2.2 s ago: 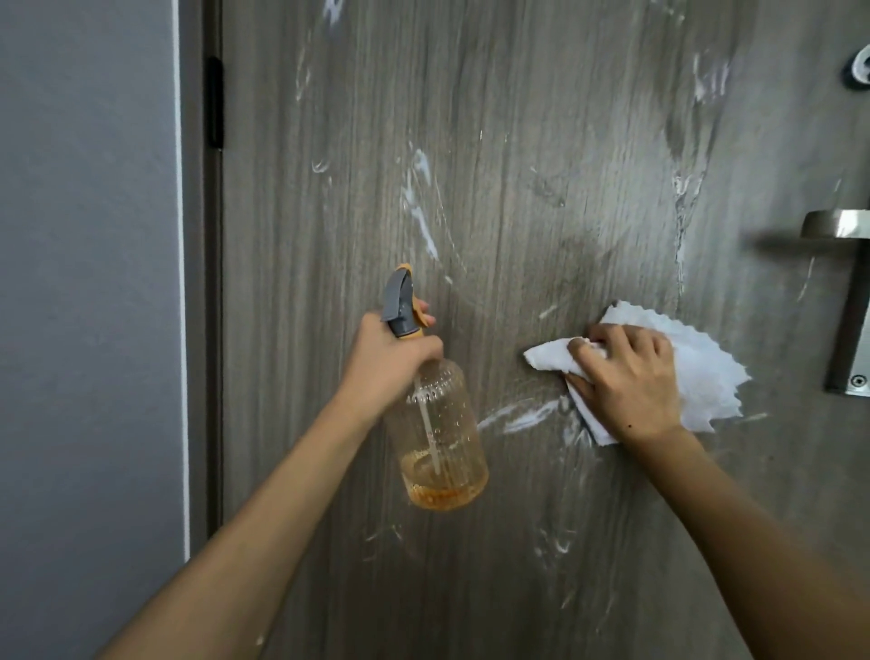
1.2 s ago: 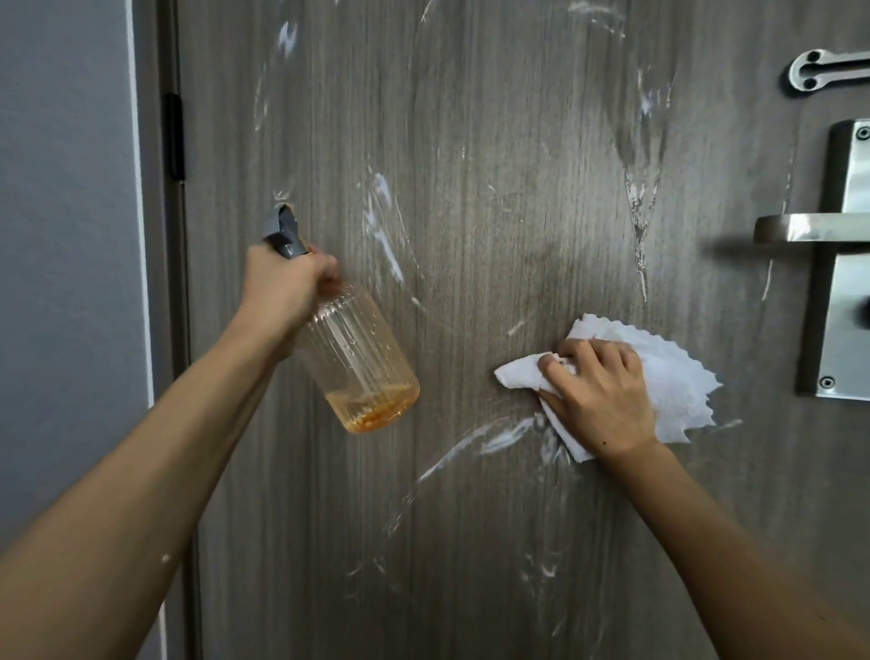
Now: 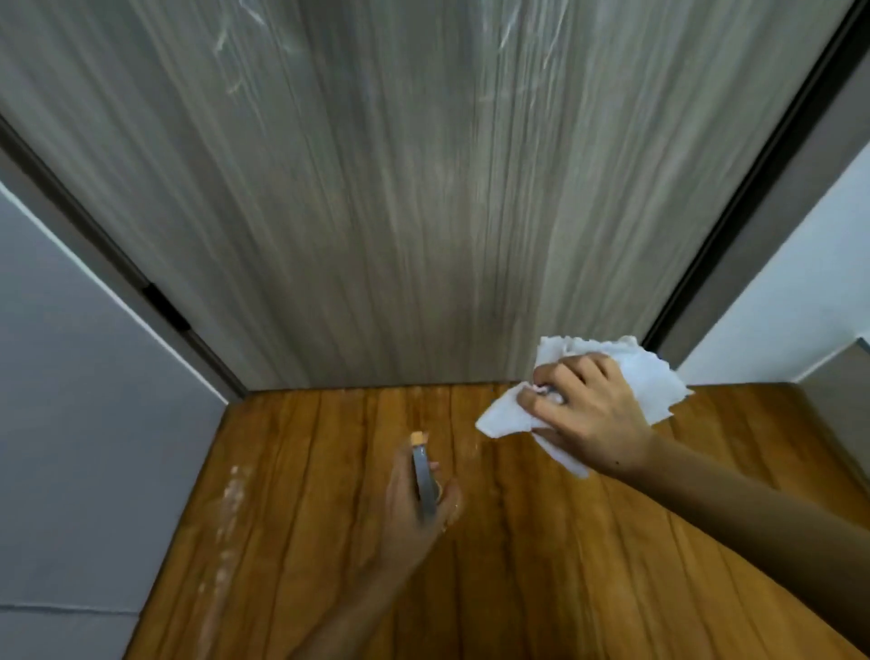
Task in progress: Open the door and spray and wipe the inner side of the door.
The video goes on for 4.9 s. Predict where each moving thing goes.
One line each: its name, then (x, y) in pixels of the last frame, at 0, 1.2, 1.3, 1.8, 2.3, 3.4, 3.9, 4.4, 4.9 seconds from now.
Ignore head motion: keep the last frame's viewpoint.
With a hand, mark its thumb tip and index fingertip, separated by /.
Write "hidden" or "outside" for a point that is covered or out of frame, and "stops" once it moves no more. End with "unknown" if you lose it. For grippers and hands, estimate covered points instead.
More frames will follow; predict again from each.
clear spray bottle with grey and orange trigger: (423, 497) (469, 425) (469, 425) (469, 425) hidden hidden hidden hidden hidden
white cleaning cloth: (589, 395) outside hidden hidden hidden hidden hidden hidden hidden
right hand: (524, 396)/(522, 383) outside unknown

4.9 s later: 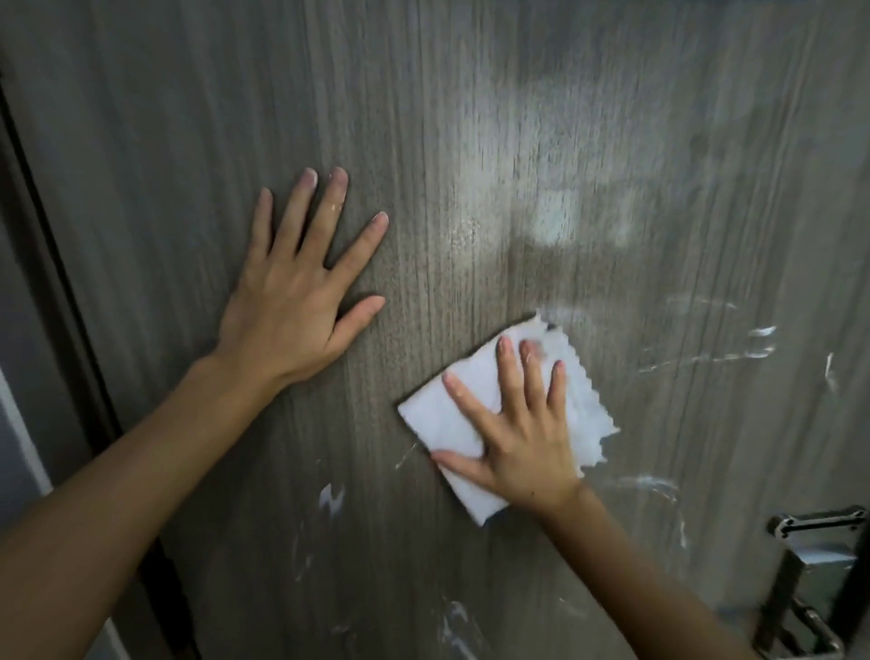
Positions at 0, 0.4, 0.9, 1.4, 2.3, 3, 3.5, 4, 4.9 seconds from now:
white cleaning cloth: (508, 416) (523, 288) (392, 429) (320, 584) (413, 505) (636, 323) (869, 180) (700, 429) (817, 407)
left hand: (382, 287)/(378, 202) (380, 286)/(365, 196) (376, 280)/(376, 206) (372, 275)/(373, 206) (371, 273)/(373, 204) (602, 298)/(586, 223) (601, 327)/(607, 257) (599, 324)/(604, 255) (725, 299)/(757, 233)
right hand: (431, 437)/(452, 359) (434, 282)/(495, 205) (333, 462)/(316, 389) (302, 609)/(256, 574) (368, 539)/(337, 488) (567, 316)/(600, 259) (798, 164)/(849, 95) (634, 447)/(643, 388) (742, 423)/(759, 364)

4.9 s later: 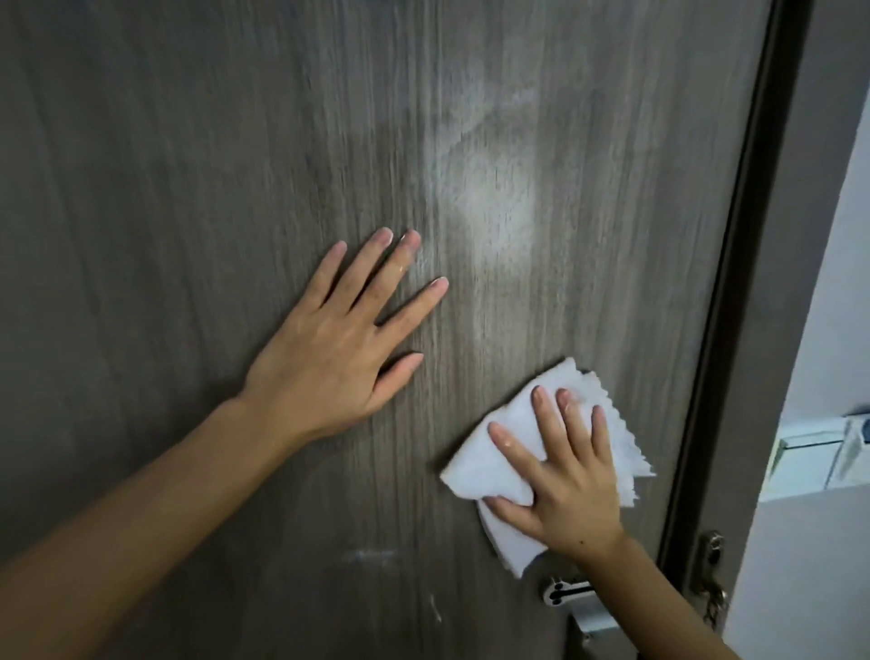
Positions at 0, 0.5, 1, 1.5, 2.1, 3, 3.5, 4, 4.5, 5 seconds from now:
white cleaning cloth: (548, 460) (599, 232) (544, 204) (284, 394) (316, 249) (156, 286) (160, 448) (133, 431) (447, 372) (367, 623)
left hand: (417, 340)/(435, 265) (418, 341)/(432, 256) (215, 257)/(200, 156) (107, 212)/(61, 100) (53, 220)/(27, 104) outside outside outside (158, 383)/(159, 297) (319, 408)/(325, 336)
right hand: (482, 478)/(489, 411) (533, 196)/(587, 137) (471, 191)/(512, 109) (211, 417)/(203, 336) (236, 210)/(301, 139) (61, 255)/(121, 184) (108, 485)/(47, 422) (58, 426)/(86, 339) (386, 370)/(402, 296) (328, 652)/(297, 607)

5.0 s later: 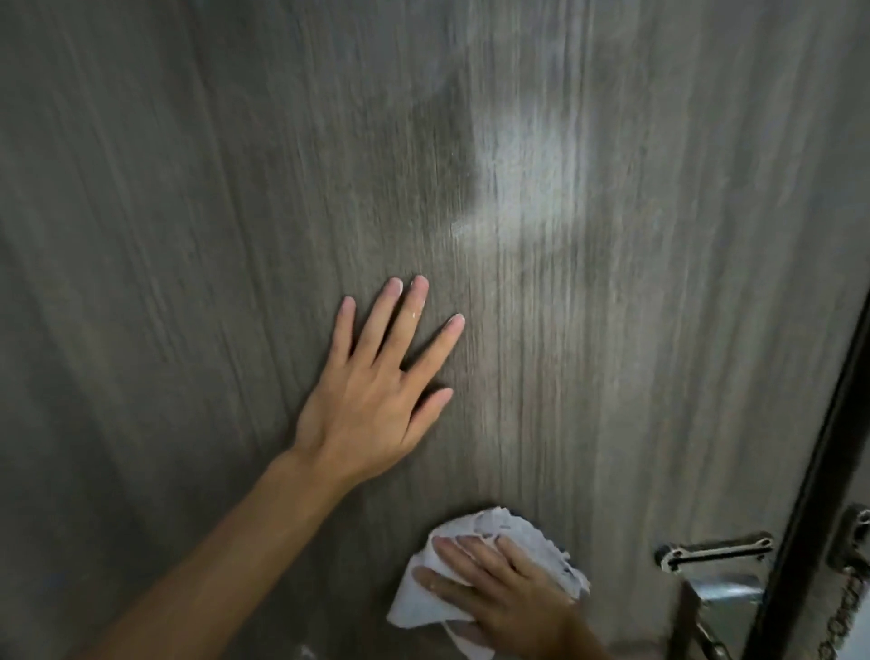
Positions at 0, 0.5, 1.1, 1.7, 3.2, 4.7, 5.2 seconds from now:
white cleaning cloth: (487, 578) (699, 347) (625, 515) (581, 520) outside (346, 598) outside
left hand: (449, 375)/(455, 304) (452, 372)/(454, 302) (452, 373)/(456, 302) (449, 373)/(452, 302) (108, 558)/(80, 509) outside/(88, 659) outside
right hand: (451, 602)/(423, 560) (644, 332)/(684, 275) (584, 545)/(551, 508) (522, 530)/(524, 472) outside (303, 598)/(299, 552) outside

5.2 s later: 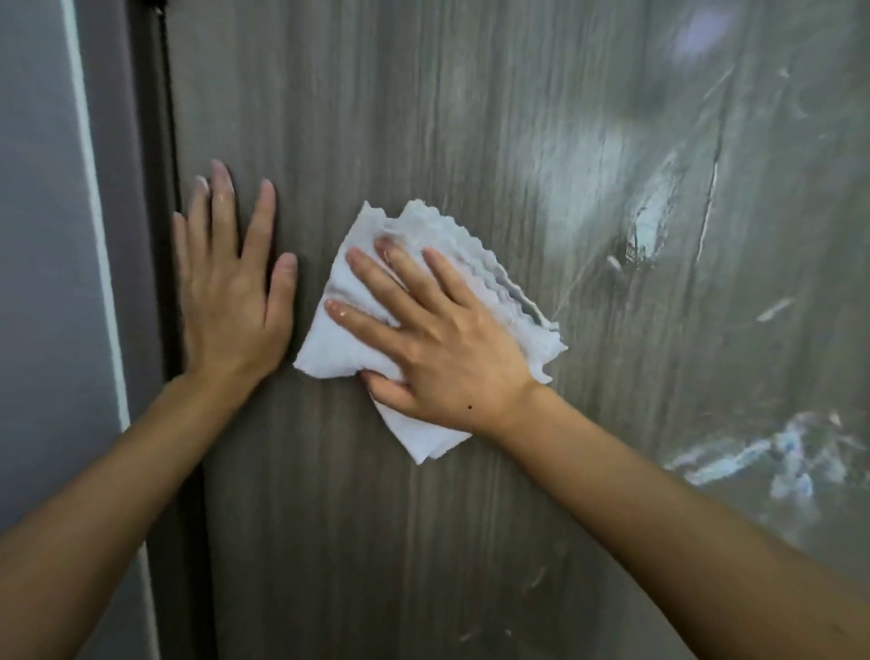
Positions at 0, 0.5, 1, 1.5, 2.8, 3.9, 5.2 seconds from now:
white cleaning cloth: (428, 327) (423, 151) (619, 116) (555, 383) outside outside (749, 523)
left hand: (283, 246)/(255, 178) (293, 249)/(261, 173) (292, 249)/(260, 176) (442, 249)/(425, 155) (546, 189)/(529, 96) (550, 186)/(534, 95) (746, 319)/(760, 232)
right hand: (369, 357)/(342, 290) (345, 164)/(354, 70) (528, 134)/(542, 34) (493, 411)/(470, 339) (869, 76)/outside (866, 121)/outside (694, 548)/(658, 486)

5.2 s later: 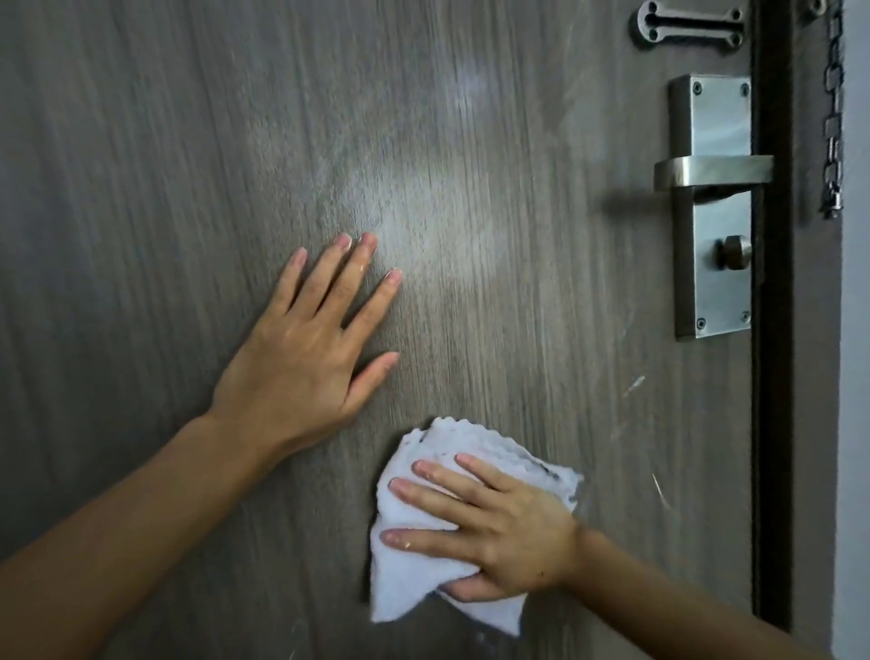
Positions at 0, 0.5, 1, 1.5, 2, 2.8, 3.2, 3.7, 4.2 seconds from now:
white cleaning cloth: (470, 521) (610, 205) (523, 484) (599, 461) (668, 483) (622, 483) (687, 477) outside (640, 542)
left hand: (394, 341)/(387, 262) (394, 343)/(389, 262) (394, 345)/(385, 264) (520, 393)/(527, 318) (518, 402)/(524, 329) (528, 415)/(527, 334) (535, 437)/(539, 337) (273, 441)/(289, 359) (275, 445)/(284, 362)
right hand: (433, 564)/(388, 516) (558, 180)/(587, 123) (477, 522)/(440, 471) (552, 441)/(576, 389) (621, 469)/(644, 417) (575, 501)/(570, 438) (667, 440)/(707, 413) outside/(200, 657) (614, 516)/(653, 471)

